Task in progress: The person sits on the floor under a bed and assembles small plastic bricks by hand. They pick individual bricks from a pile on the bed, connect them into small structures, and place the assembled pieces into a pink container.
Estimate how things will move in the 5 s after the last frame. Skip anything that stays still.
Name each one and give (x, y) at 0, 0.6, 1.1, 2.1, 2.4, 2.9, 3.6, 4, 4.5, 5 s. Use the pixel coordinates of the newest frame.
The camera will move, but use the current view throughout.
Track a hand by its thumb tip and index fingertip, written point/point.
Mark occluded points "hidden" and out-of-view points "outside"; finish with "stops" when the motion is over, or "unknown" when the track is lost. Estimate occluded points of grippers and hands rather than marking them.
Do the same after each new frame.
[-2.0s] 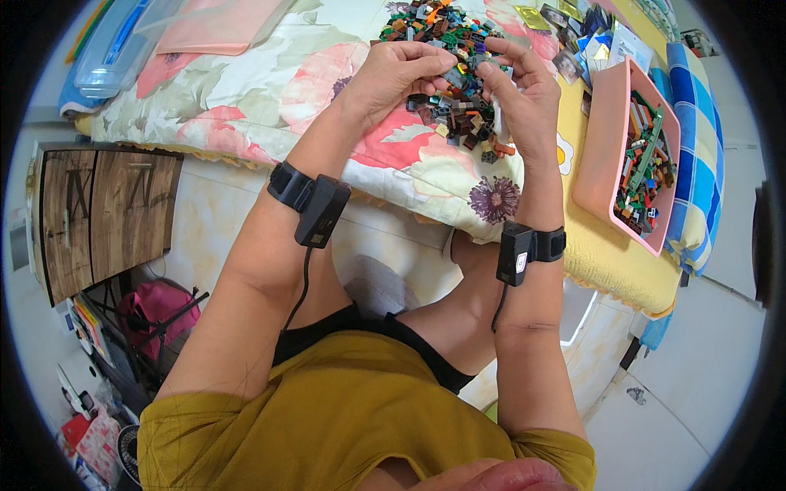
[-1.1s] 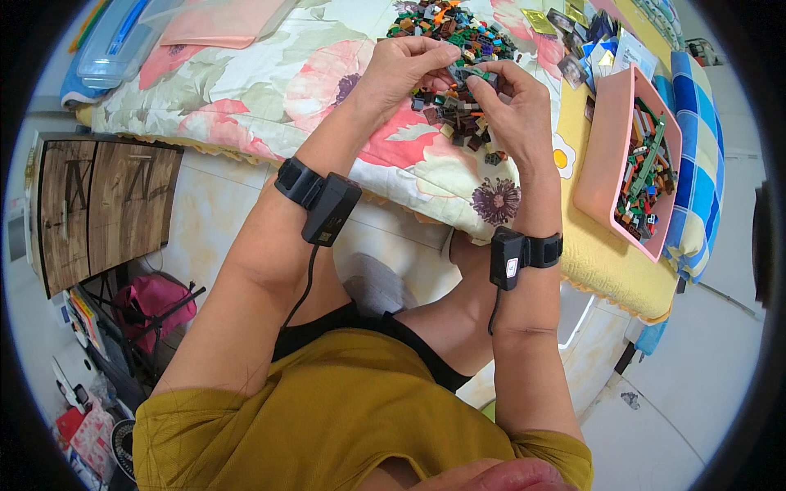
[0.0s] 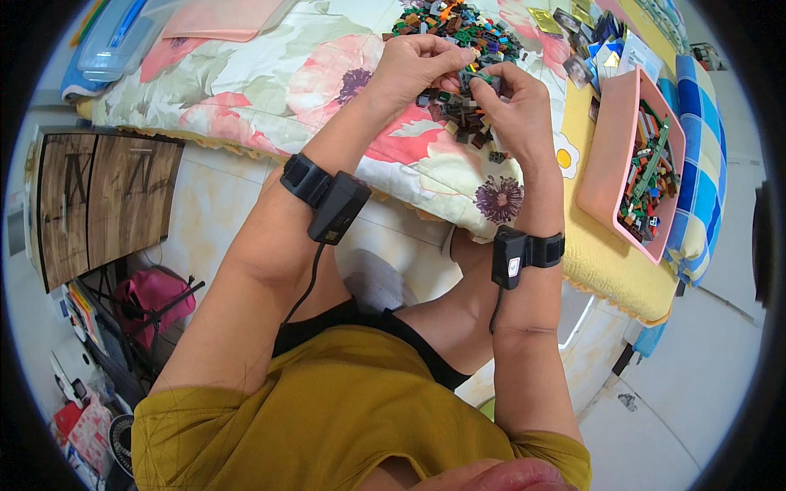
gray and green brick assembly: (476, 79) (479, 72) (479, 75) (484, 69) (471, 61) (396, 48) (354, 57) (360, 59) (369, 67) (377, 73)
left hand: (469, 58)/(465, 60) (454, 59)/(457, 56) (450, 65)/(456, 58) (456, 57)/(459, 45) (447, 47)/(450, 37) (370, 47)/(376, 43) (345, 75)/(343, 66) (353, 76)/(349, 72) (359, 86)/(352, 82) (366, 92)/(363, 73)
right hand: (474, 81)/(479, 81) (474, 75)/(486, 75) (472, 76)/(482, 79) (478, 68)/(487, 70) (466, 63)/(475, 59) (430, 64)/(434, 49) (429, 76)/(429, 71) (427, 79)/(427, 74) (436, 79)/(435, 75) (416, 81)/(414, 70)

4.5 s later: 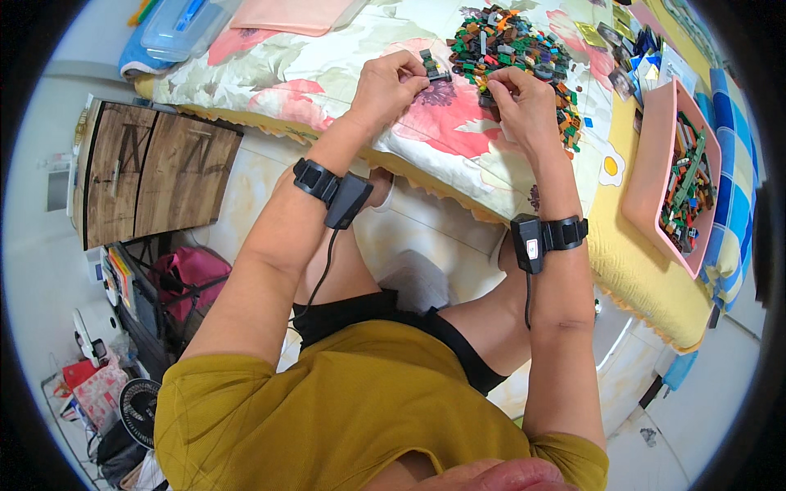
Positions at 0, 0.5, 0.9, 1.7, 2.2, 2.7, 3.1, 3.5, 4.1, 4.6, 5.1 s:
gray and green brick assembly: (434, 69) (441, 75) (441, 81) (444, 91) (424, 61) (415, 58) (424, 68) (424, 66) (408, 46) (445, 114) (468, 59)
left hand: (425, 85)/(418, 82) (430, 92)/(428, 74) (434, 92)/(427, 79) (432, 88)/(434, 81) (418, 76)/(409, 65) (410, 76)/(401, 68) (418, 84)/(409, 77) (417, 79)/(407, 72) (414, 59)/(397, 55) (436, 118)/(432, 111) (452, 63)/(471, 74)
right hand: (495, 82)/(494, 79) (477, 84)/(475, 74) (459, 97)/(456, 93) (460, 108)/(457, 102) (478, 95)/(477, 88) (492, 98)/(490, 91) (499, 99)/(496, 92) (500, 96)/(497, 90) (550, 85)/(549, 75) (555, 88)/(554, 81) (524, 89)/(520, 82)

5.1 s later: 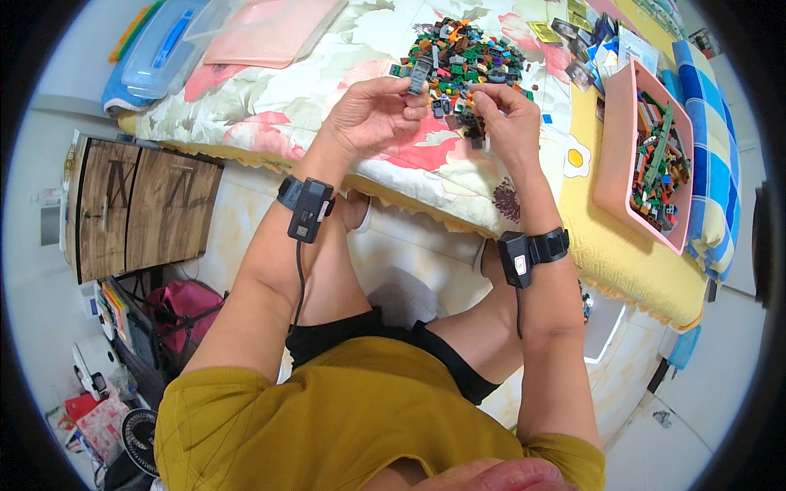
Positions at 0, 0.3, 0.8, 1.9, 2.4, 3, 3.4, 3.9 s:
gray and green brick assembly: (416, 75) (439, 72) (469, 87) hidden hidden hidden hidden hidden
white wipe: hidden (486, 138) (500, 138) (666, 177) (652, 184) (586, 126) (552, 95) (535, 83)
gray and white brick piece: hidden hidden hidden hidden hidden (487, 111) (488, 100) (493, 89)
left hand: (402, 82)/(421, 89) (424, 75)/(442, 88) (454, 88)/(464, 96) (445, 73)/(452, 77) (466, 106)/(465, 102) (485, 114)/(482, 105) (489, 97)/(483, 91) (484, 83)/(492, 87)
right hand: (478, 95)/(474, 90) (476, 89)/(471, 84) (492, 73)/(480, 76) (693, 152)/(691, 153) (672, 163)/(672, 165) (621, 87)/(607, 90) (557, 105)/(566, 94) (536, 96)/(542, 79)

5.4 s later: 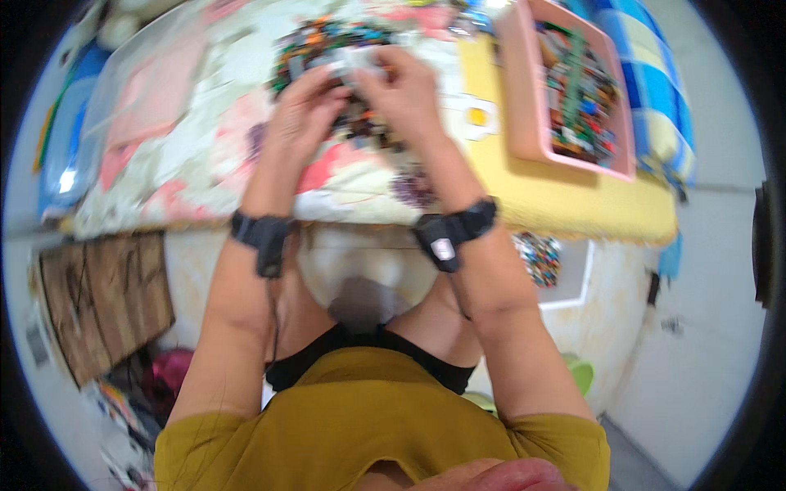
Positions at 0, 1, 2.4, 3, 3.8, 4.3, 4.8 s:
white wipe: (364, 61) (597, 58) (401, 44) (366, 62) (362, 57) (378, 68) (404, 70)
gray and white brick piece: (340, 68) (589, 88) hidden hidden hidden hidden hidden
blue-gray brick piece: hidden hidden (345, 59) (334, 58) (343, 60) (349, 62) (374, 56)
left hand: (323, 68)/(334, 65) (290, 63)/(303, 63) (333, 75)/(333, 64) (329, 67)/(330, 61) (358, 84)/(352, 73) (346, 68)/(346, 63) (364, 73)/(362, 60)
right hand: (354, 75)/(370, 60) (603, 75)/(589, 50) (388, 52)/(395, 45) (348, 70)/(357, 71) (363, 58)/(374, 52) (367, 79)/(370, 68) (384, 70)/(388, 59)

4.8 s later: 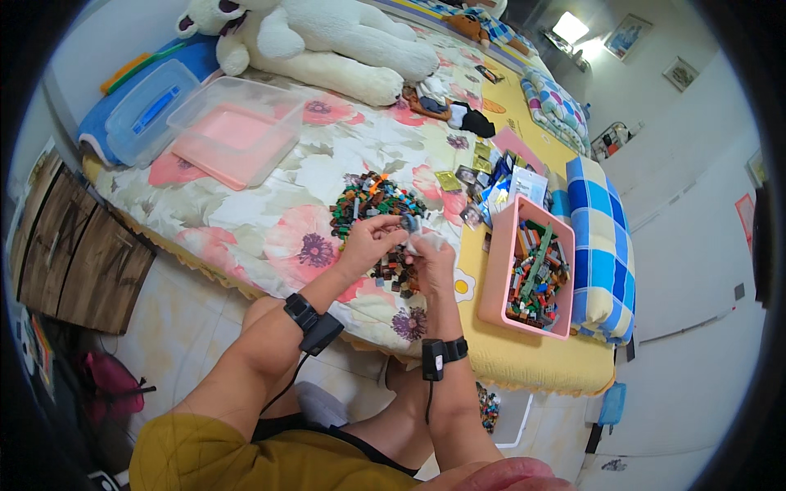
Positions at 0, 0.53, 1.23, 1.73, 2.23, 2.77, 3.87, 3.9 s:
white wipe: (426, 241) (568, 288) (552, 268) (442, 235) (413, 225) (407, 217) (415, 224) (417, 223)
blue-gray brick piece: (411, 223) (565, 267) hidden hidden hidden hidden hidden hidden
left hand: (403, 234)/(402, 222) (335, 210)/(331, 199) (336, 218)/(335, 214) (342, 204)/(339, 202) (362, 203)/(370, 206) (389, 220)/(395, 220) stops
right hand: (414, 236)/(418, 228) (562, 274)/(565, 276) (554, 263)/(556, 262) (440, 231)/(445, 227) (407, 225)/(411, 220) (403, 220)/(406, 216) (409, 223)/(413, 221) (411, 223)/(414, 221)

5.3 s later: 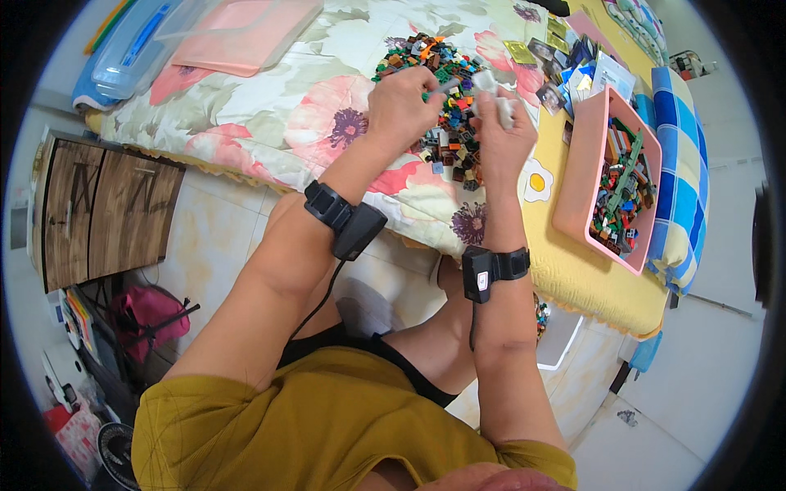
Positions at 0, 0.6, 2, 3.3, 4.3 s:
white wipe: (495, 96) (501, 99) (555, 120) (633, 154) (446, 121)
left hand: (442, 96)/(430, 88) (431, 74)/(443, 89) (387, 43)/(392, 45) (378, 97)/(381, 95) (422, 102)/(435, 97)
right hand: (481, 95)/(486, 92) (494, 97)/(491, 98) (568, 111)/(563, 93) (646, 156)/(634, 148) (433, 109)/(440, 92)

